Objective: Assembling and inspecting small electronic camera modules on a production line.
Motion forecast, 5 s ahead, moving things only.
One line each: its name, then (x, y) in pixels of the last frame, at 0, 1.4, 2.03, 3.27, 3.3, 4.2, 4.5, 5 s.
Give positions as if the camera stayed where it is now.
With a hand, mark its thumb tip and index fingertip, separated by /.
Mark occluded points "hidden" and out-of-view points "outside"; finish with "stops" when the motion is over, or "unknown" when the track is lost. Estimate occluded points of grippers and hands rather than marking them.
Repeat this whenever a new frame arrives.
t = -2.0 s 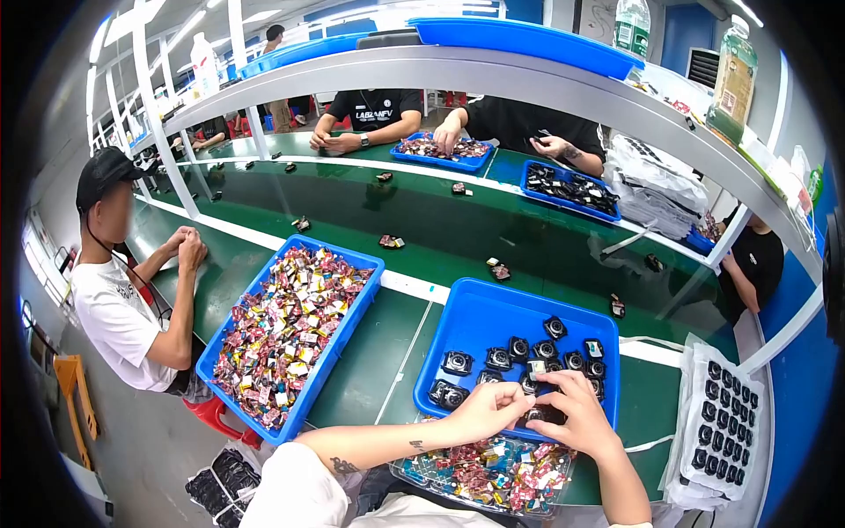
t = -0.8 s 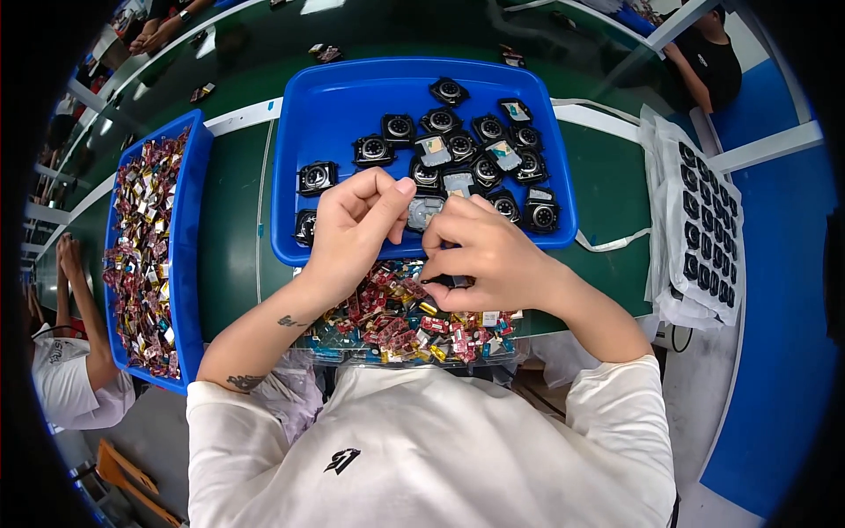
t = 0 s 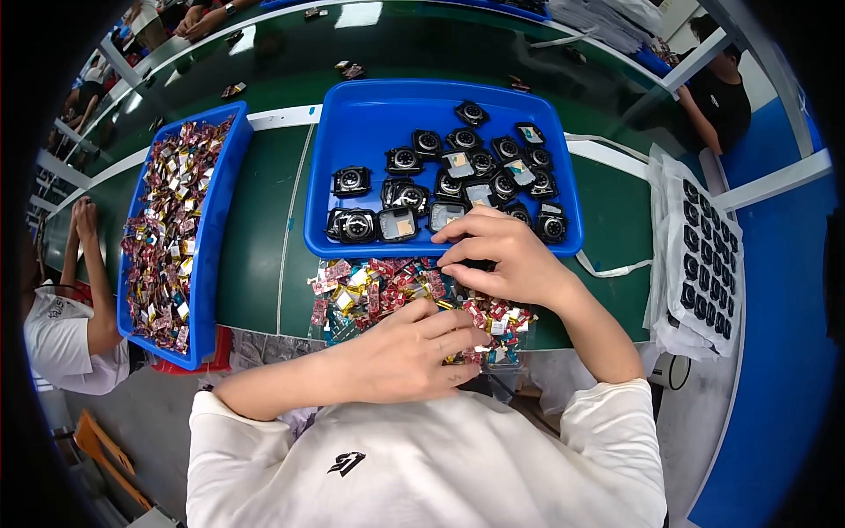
red circuit board with battery: hidden (475, 205) (477, 195) (457, 210) (449, 207) (431, 207) stops
black camera housing: (448, 218) (448, 218) (448, 218) (448, 218) (448, 218) (471, 212) stops
left hand: (454, 386)/(473, 368) (458, 219)/(450, 201) (456, 209)/(449, 197) (457, 221)/(458, 212) (457, 223)/(459, 214) (451, 218)/(449, 212) (449, 216)/(447, 210) unknown
right hand: (457, 271)/(452, 262) (501, 187)/(491, 175) (484, 211)/(487, 192) (490, 202)/(490, 207) (494, 195)/(495, 202) (473, 219)/(468, 195) (470, 226)/(460, 194) (467, 225)/(457, 196)

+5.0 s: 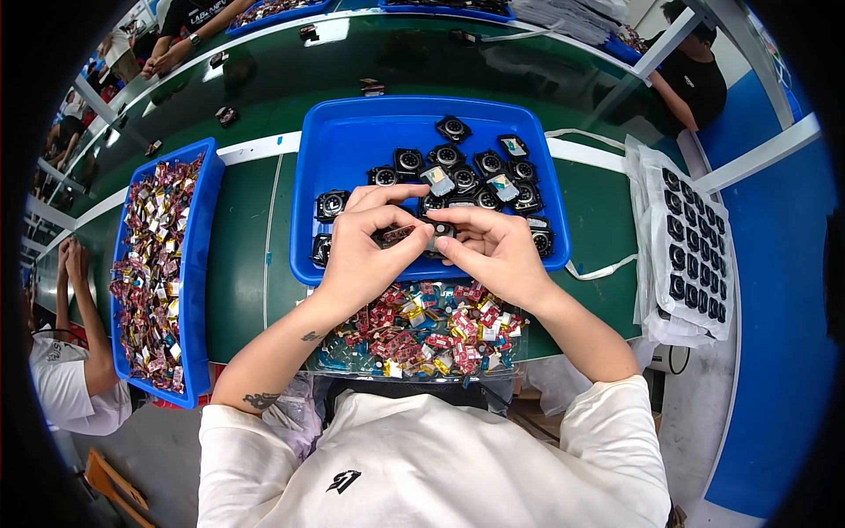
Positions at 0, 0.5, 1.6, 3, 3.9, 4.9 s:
red circuit board with battery: (398, 233) (398, 232) (440, 224) (496, 82) (451, 89) (451, 89)
black camera housing: (440, 232) (439, 231) (455, 227) (494, 71) (450, 85) (450, 85)
right hand: (443, 243)/(431, 214) (442, 240)/(430, 212) (463, 220)/(455, 206) (495, 65)/(497, 63) (434, 325)/(431, 301) (439, 274)/(447, 209)

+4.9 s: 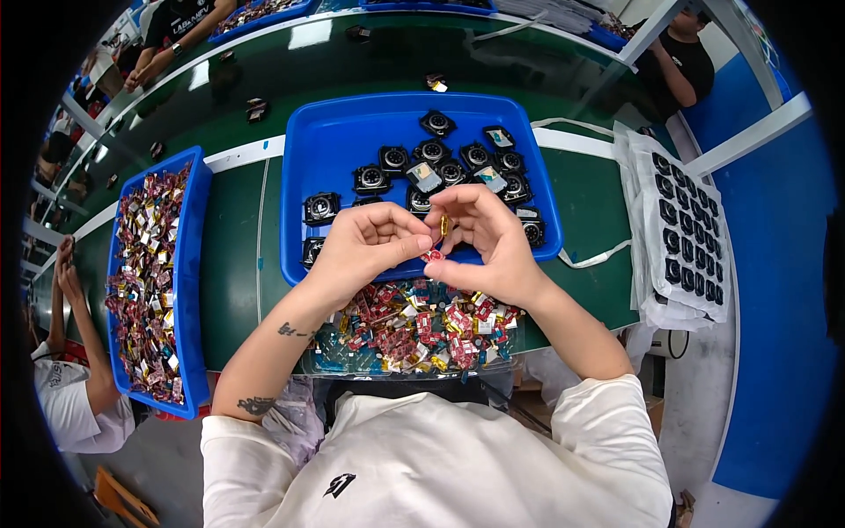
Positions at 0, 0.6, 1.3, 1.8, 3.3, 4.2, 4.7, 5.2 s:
red circuit board with battery: (436, 247) (438, 242) (433, 232) (401, 247) (401, 238) (380, 228) (379, 236) (384, 239)
black camera housing: (424, 177) (424, 177) (424, 177) (424, 177) (424, 177) (424, 173) (430, 221) (426, 227)
left hand: (426, 245)/(428, 235) (422, 232)/(431, 219) (426, 242)/(418, 231) (426, 243)/(429, 241) (423, 228)/(427, 228) (399, 207)/(404, 208) (410, 228)/(407, 224) (409, 230)/(407, 227)
right hand: (431, 270)/(436, 204) (453, 223)/(449, 228) (451, 227)/(440, 221) (450, 237)/(441, 222) (454, 220)/(446, 223) (436, 176)/(434, 150) (430, 226)/(423, 196) (428, 234)/(419, 205)

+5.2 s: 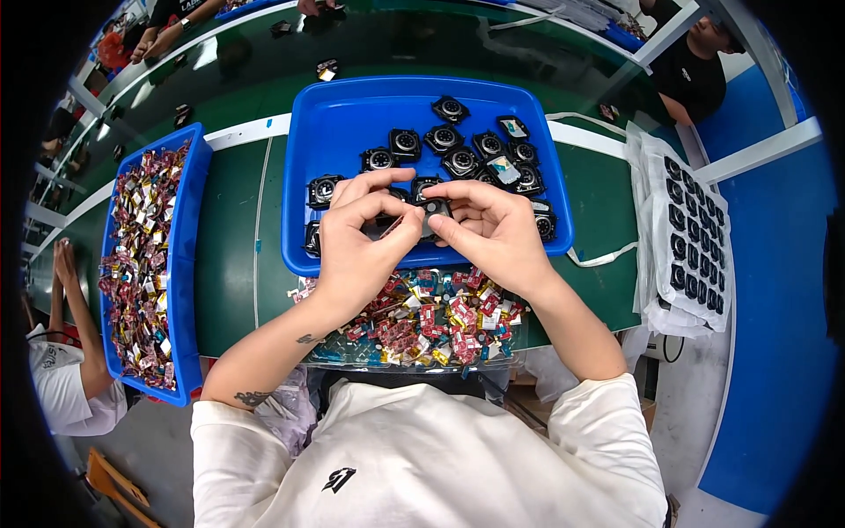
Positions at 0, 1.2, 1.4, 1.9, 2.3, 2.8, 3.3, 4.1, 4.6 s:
red circuit board with battery: (391, 226) (438, 218) (440, 218) (437, 217) (435, 187) (439, 72) (404, 67) stops
black camera housing: (434, 215) (458, 199) (461, 200) (448, 203) (437, 175) (443, 69) (404, 70) stops
left hand: (417, 217)/(414, 214) (430, 228)/(427, 213) (432, 223)/(433, 214) (424, 212)/(423, 204) (429, 205)/(412, 207) (428, 201)/(416, 234) (380, 168)/(385, 211) (447, 261)/(434, 231) (441, 248)/(435, 224)
right hand: (436, 223)/(428, 193) (457, 203)/(457, 186) (457, 203)/(457, 188) (447, 211)/(449, 193) (446, 169)/(444, 158) (445, 58)/(453, 58) (429, 121)/(435, 123) (464, 235)/(459, 220) (479, 218)/(473, 203)

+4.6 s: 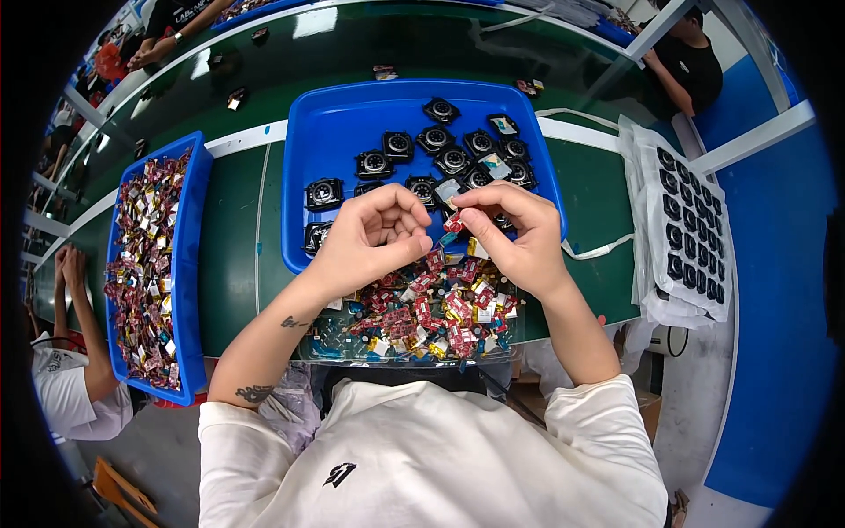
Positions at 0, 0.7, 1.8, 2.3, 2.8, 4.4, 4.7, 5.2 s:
red circuit board with battery: (454, 224) (440, 246) (441, 239) (428, 215) (430, 245) (384, 213) (385, 212) (391, 229)
black camera housing: (449, 193) (449, 193) (449, 193) (449, 193) (449, 193) (449, 193) (454, 195) (442, 228)
left hand: (433, 243)/(426, 221) (431, 256)/(422, 226) (433, 247)/(429, 234) (408, 216)/(396, 211) (431, 251)/(428, 235) (412, 207)/(417, 204) (413, 206)/(417, 200) (428, 232)/(426, 225)
right hand: (469, 213)/(463, 199) (473, 206)/(467, 199) (457, 234)/(456, 225) (442, 231)/(445, 223) (449, 230)/(447, 218) (469, 244)/(471, 235) (456, 217)/(468, 186) (448, 224)/(441, 200)

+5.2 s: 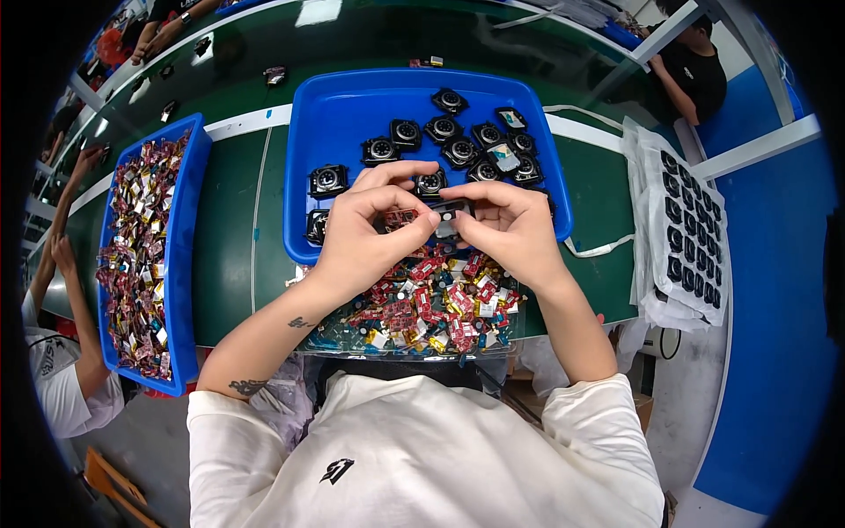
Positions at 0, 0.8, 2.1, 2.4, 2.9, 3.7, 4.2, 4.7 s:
red circuit board with battery: (400, 218) (401, 216) (452, 213) (448, 209) (535, 72) (511, 71) stops
black camera housing: (449, 219) (443, 221) (458, 206) (457, 203) (540, 70) (513, 73) stops
red circuit board with battery: hidden hidden hidden hidden hidden (413, 252) (445, 230) (449, 222)
left hand: (433, 222)/(432, 216) (431, 219)/(428, 215) (437, 219)/(434, 221) (438, 207)/(417, 203) (437, 207)/(424, 234) (423, 187)/(417, 190) (434, 214)/(436, 216) (440, 232)/(435, 213)
right hand: (453, 215)/(447, 192) (447, 226)/(436, 197) (460, 221)/(467, 207) (459, 215)/(470, 203) (547, 65)/(547, 61) (431, 268)/(427, 242) (460, 233)/(455, 222) (465, 227)/(457, 211)

